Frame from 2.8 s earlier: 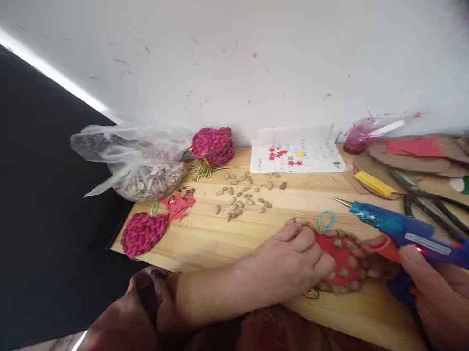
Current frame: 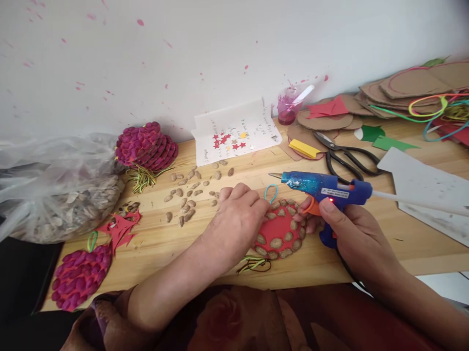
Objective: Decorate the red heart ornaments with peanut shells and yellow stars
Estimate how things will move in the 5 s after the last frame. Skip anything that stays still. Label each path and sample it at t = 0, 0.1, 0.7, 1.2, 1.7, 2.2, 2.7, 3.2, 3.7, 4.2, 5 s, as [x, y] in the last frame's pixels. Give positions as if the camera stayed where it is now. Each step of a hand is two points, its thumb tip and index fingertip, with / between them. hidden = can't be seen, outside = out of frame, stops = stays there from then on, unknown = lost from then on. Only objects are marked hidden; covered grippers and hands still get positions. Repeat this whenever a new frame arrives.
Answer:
blue hot glue gun: [330, 190] [329, 190] [329, 190] [329, 190] [330, 189] [349, 195] [341, 203] [334, 210] [333, 208] [333, 206] [329, 214]
peanut shell: hidden hidden hidden hidden hidden [264, 207] [255, 194] [256, 196] [257, 197] [256, 197] [252, 190]
left hand: [266, 214]/[265, 215] [258, 208]/[259, 208] [264, 215]/[265, 217] [271, 215]/[268, 220] [271, 216]/[264, 221] [267, 207]/[264, 206] [258, 198]/[255, 200] [257, 197]/[255, 201] [258, 199]/[257, 200] [257, 198]/[255, 201] [252, 194]/[250, 196]
right hand: [319, 199]/[316, 228] [317, 198]/[316, 227] [318, 198]/[315, 226] [318, 199]/[312, 222] [317, 199]/[308, 217] [338, 208]/[312, 215] unknown

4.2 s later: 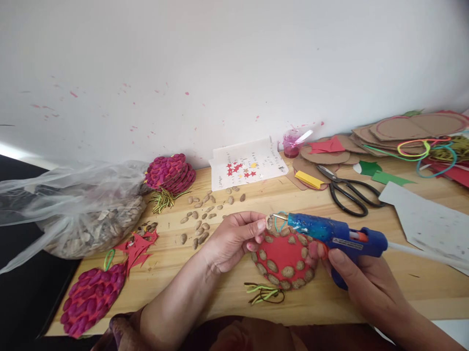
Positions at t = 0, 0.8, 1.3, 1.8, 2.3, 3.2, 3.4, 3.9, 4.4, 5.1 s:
blue hot glue gun: [339, 235] [336, 242] [336, 242] [334, 238] [344, 218] [335, 219] stops
left hand: [270, 223]/[267, 226] [265, 219]/[262, 221] [265, 219]/[262, 221] [266, 219]/[261, 221] [275, 238]/[280, 240] [281, 242]/[277, 248] [280, 242]/[276, 248] [278, 243]/[276, 248] [267, 232]/[278, 234] [280, 238]/[281, 245]
right hand: [330, 250]/[324, 264] [324, 257]/[315, 264] [323, 255]/[315, 262] [323, 254]/[317, 262] [333, 224]/[320, 238] [324, 226]/[314, 238] stops

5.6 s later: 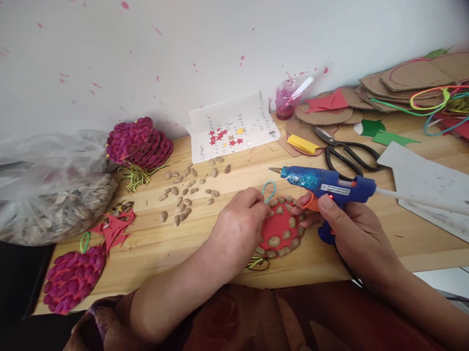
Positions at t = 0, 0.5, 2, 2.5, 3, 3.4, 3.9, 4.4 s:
left hand: [267, 210]/[269, 218] [250, 223]/[272, 210] [265, 234]/[266, 215] [265, 234]/[267, 218] [264, 232]/[267, 217] [262, 232]/[269, 214] [262, 229]/[270, 212] [258, 226]/[273, 214]

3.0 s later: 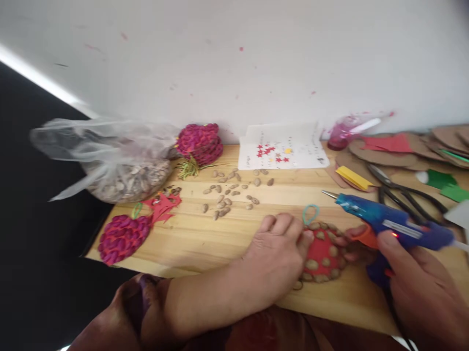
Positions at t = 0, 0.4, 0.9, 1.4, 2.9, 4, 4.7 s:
red heart ornament edged with shells: [317, 252] [317, 252] [317, 252] [317, 252] [317, 252] [304, 239] [307, 247]
left hand: [303, 252]/[307, 238] [300, 252]/[309, 237] [300, 249]/[310, 235] [295, 245]/[313, 238] [304, 250]/[309, 238] [272, 249]/[287, 205] [295, 275]/[293, 211]
right hand: [373, 230]/[358, 243] [375, 231]/[351, 234] [375, 230]/[351, 236] [376, 229]/[352, 238] [377, 231]/[352, 231] unknown

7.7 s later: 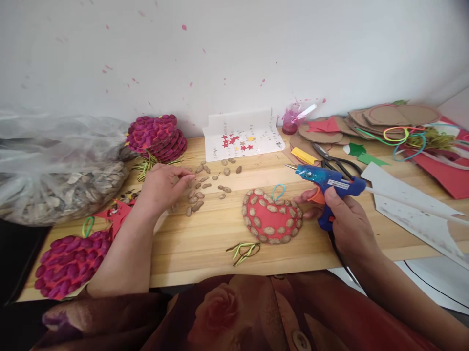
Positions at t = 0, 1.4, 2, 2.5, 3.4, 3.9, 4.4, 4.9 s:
blue hot glue gun: [332, 181] [324, 180] [329, 185] [323, 190] [331, 186] [329, 186] [327, 186] [325, 186]
small bunch of green and brown strings: [243, 252] [243, 252] hidden hidden [228, 232] stops
left hand: [192, 177]/[192, 179] [239, 223]/[225, 189] [238, 225]/[241, 185] [235, 224]/[243, 188] [228, 226]/[227, 223] [203, 213]/[204, 217] [217, 195]/[218, 198] [248, 200]/[248, 201]
right hand: [325, 188]/[308, 194] [319, 190]/[309, 200] [320, 192]/[307, 202] [316, 198]/[303, 214] [323, 193]/[309, 204] unknown

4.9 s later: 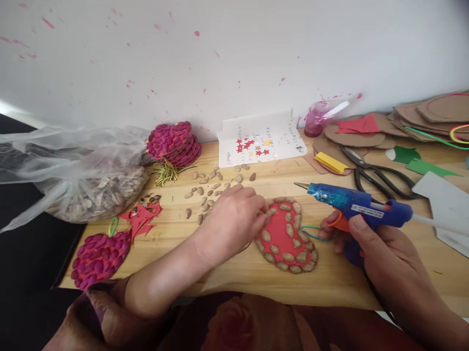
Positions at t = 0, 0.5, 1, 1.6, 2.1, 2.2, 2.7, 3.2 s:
peanut shell: [270, 212] [276, 214] [282, 216] stops
left hand: [262, 213]/[261, 214] [278, 217]/[273, 219] [281, 216]/[283, 217] [280, 214]/[279, 216] [267, 210]/[273, 201] [266, 221]/[273, 195] [263, 243]/[269, 200] [265, 224]/[267, 220]
right hand: [345, 214]/[338, 239] [347, 214]/[344, 244] [348, 215]/[345, 245] [348, 214]/[346, 247] [348, 215]/[342, 245] [348, 214]/[340, 242] [347, 212]/[335, 231] [346, 213]/[330, 223]

